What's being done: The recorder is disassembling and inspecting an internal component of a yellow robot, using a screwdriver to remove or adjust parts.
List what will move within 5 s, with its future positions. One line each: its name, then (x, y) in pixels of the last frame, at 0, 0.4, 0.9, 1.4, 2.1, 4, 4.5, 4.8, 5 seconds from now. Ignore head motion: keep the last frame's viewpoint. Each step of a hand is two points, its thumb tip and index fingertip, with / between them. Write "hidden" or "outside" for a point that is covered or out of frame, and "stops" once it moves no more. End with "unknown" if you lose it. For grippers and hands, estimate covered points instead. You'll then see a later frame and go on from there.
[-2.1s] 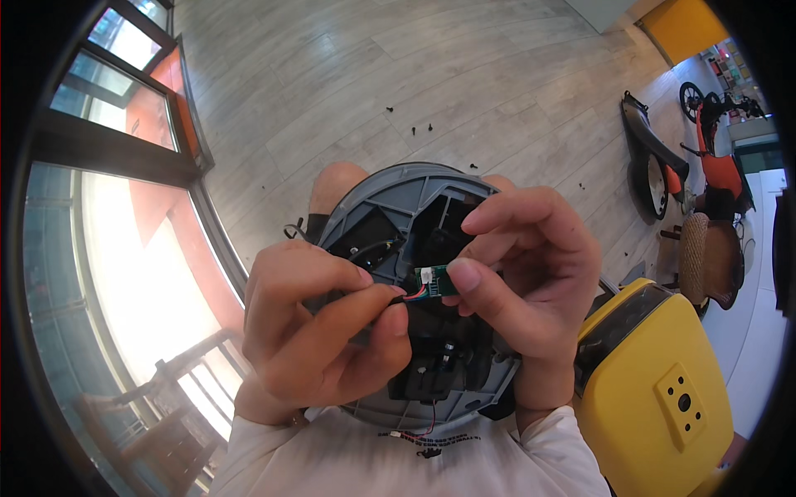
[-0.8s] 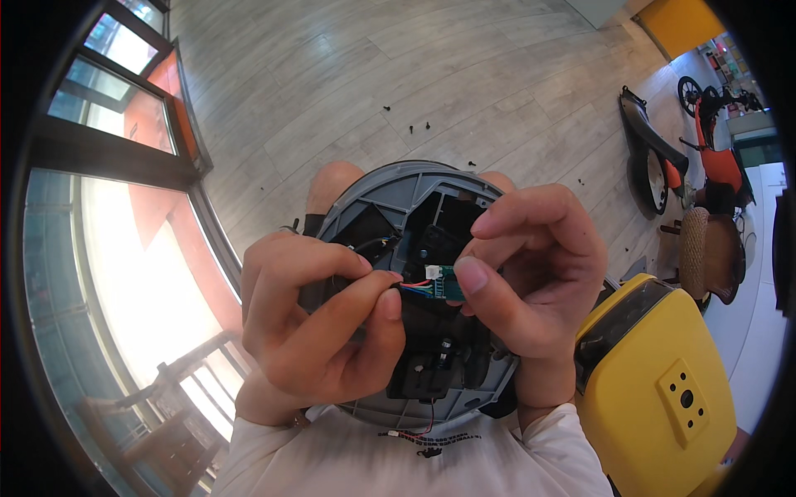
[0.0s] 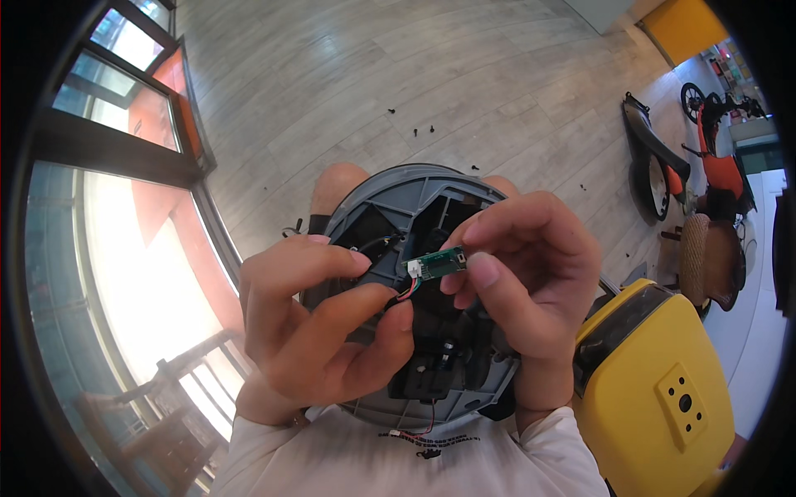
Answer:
small green circuit board: (438, 263) (429, 265) (427, 267) (421, 270) stops
left hand: (394, 302)/(373, 293) (382, 299)/(368, 285) (402, 300)/(377, 290) (399, 286)/(369, 287) stops
right hand: (461, 262)/(466, 228) (460, 264)/(455, 229) (459, 262)/(450, 234) (453, 270)/(443, 243) (452, 271)/(442, 244) (448, 272)/(441, 250) unknown

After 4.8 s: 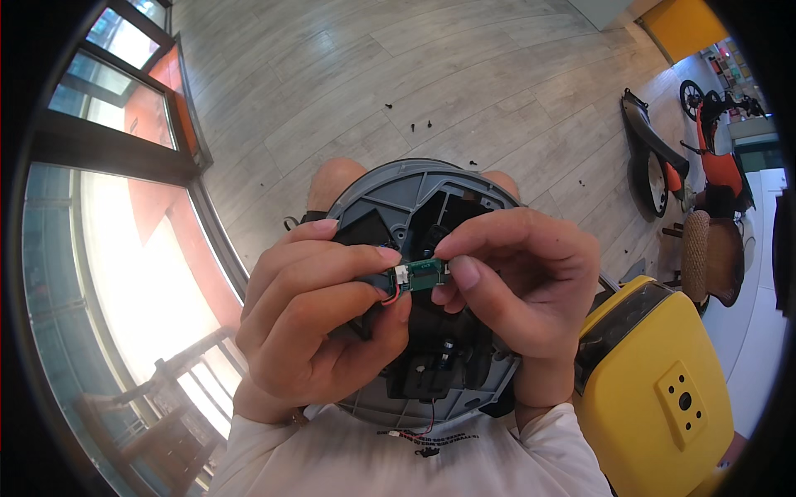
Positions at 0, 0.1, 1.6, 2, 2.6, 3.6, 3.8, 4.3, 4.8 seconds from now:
small green circuit board: (422, 275) (421, 275) (413, 271) (414, 267) (413, 256) (440, 216) (440, 217) (433, 214) (417, 211)

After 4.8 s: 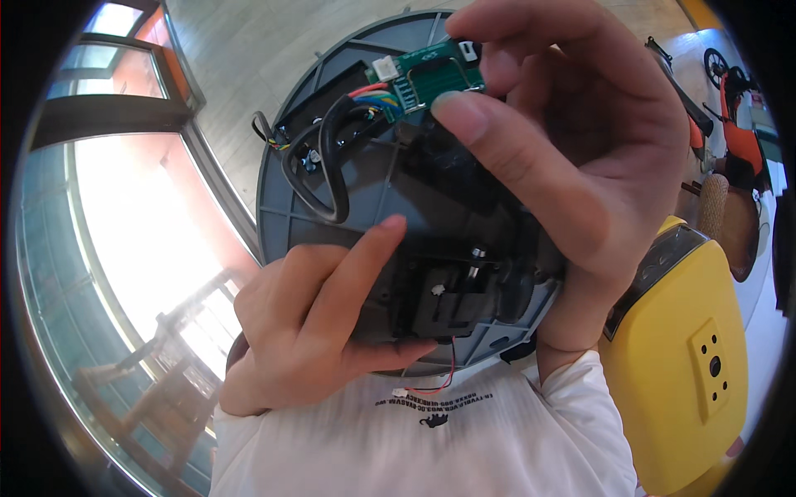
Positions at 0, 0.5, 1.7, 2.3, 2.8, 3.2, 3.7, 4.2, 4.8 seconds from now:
small green circuit board: (430, 77) (355, 340) stops
black motor module with red wire: (445, 294) (451, 301) (430, 307) (433, 304) (432, 299) (429, 304) (431, 295) (425, 283) (423, 287)
black-handled screwdriver: hidden hidden (594, 352) (492, 382) (486, 382) (488, 384) (480, 381) stops
left hand: (416, 337)/(385, 235) (423, 327)/(396, 240) (412, 319)/(378, 272) (416, 320)/(378, 271) (413, 317)/(377, 269) (413, 321)/(381, 273) (418, 315)/(387, 256) (417, 301)/(387, 241) (415, 304)/(385, 240)
right hand: (519, 127)/(541, 43) (537, 154)/(585, 62) (559, 352)/(578, 367) (493, 392)/(485, 369) (483, 393)/(482, 364) (484, 392)/(481, 366) (478, 389)/(473, 363) (467, 392)/(469, 355) (473, 392)/(473, 353)

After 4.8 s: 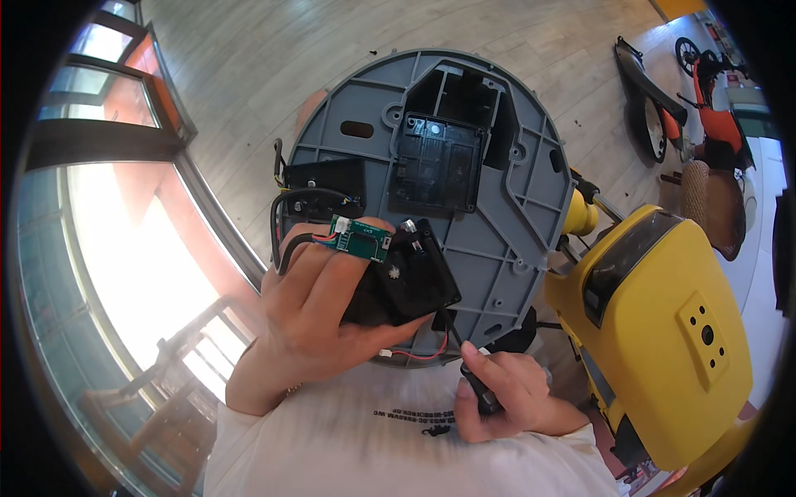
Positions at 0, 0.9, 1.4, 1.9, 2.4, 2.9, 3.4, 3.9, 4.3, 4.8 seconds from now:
black motor module with red wire: (409, 273) (426, 299) (426, 332) (349, 263) (407, 106) (406, 110) (406, 106) (403, 102) stops
black-handled screwdriver: (469, 367) (516, 369) (519, 339) (549, 297) (506, 225) (503, 211) (508, 226) (497, 221) (495, 217) (494, 214)
left hand: (406, 302)/(376, 242) (399, 329)/(400, 265) (419, 349)/(405, 295) (382, 320)/(285, 171) (417, 153)/(388, 68) (417, 159)/(391, 70) (417, 153)/(388, 66) (418, 148)/(386, 66) (416, 149)/(378, 66) (424, 144)/(379, 71)
right hand: (468, 384)/(463, 342) (492, 387)/(513, 354) (500, 354)/(523, 319) (524, 320)/(556, 288) (502, 240)/(519, 199) (497, 231)/(516, 179) (504, 248)/(519, 201) (495, 243)/(510, 193) (491, 242)/(509, 193) (494, 232)/(506, 191)

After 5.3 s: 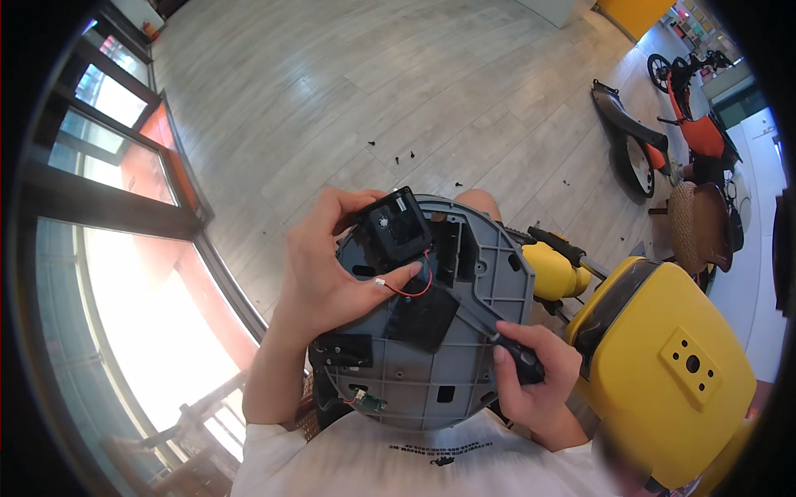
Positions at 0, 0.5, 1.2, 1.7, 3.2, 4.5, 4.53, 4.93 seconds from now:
black motor module with red wire: (393, 230) (399, 242) (403, 244) (401, 243) (401, 238) stops
black-handled screwdriver: (495, 337) (486, 316) (481, 322) (476, 321) (477, 314) (482, 320) (484, 321) (484, 313)
left hand: (411, 265)/(372, 203) (402, 272)/(385, 201) (400, 276)/(394, 199) (410, 277)/(394, 204) (404, 272)/(384, 200) (404, 269)/(393, 198) stops
right hand: (504, 349)/(504, 327) (489, 330)/(493, 303) (482, 337)/(487, 307) (474, 336)/(483, 306) (472, 328)/(482, 298) (476, 336)/(490, 307) (478, 335)/(491, 307) (483, 330)/(491, 304)

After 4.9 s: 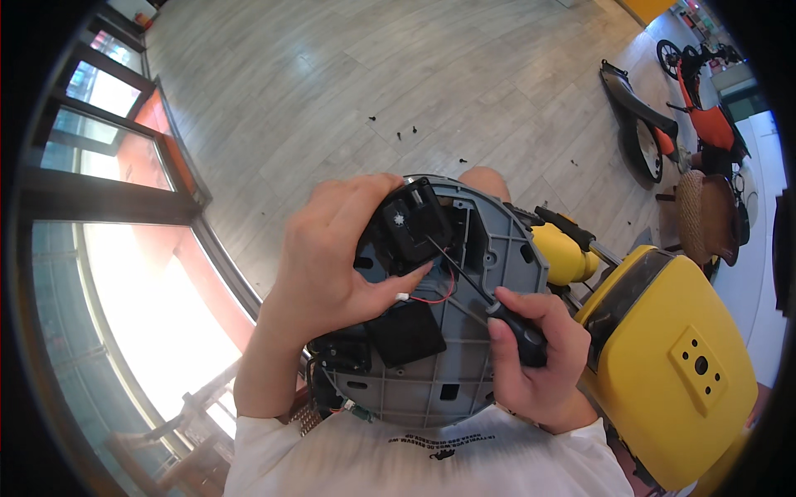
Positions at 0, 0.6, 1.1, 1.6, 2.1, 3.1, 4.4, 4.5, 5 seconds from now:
black-handled screwdriver: (494, 307) (505, 313) (503, 310) (496, 310) (518, 269) (539, 295) (473, 327) (467, 324) (477, 320)
right hand: (492, 326)/(501, 298) (502, 331)/(512, 300) (503, 325)/(512, 300) (498, 326)/(506, 299) (521, 287)/(524, 246) (532, 308)/(545, 278) (466, 339)/(477, 310) (460, 338)/(473, 308) (472, 339)/(484, 306)

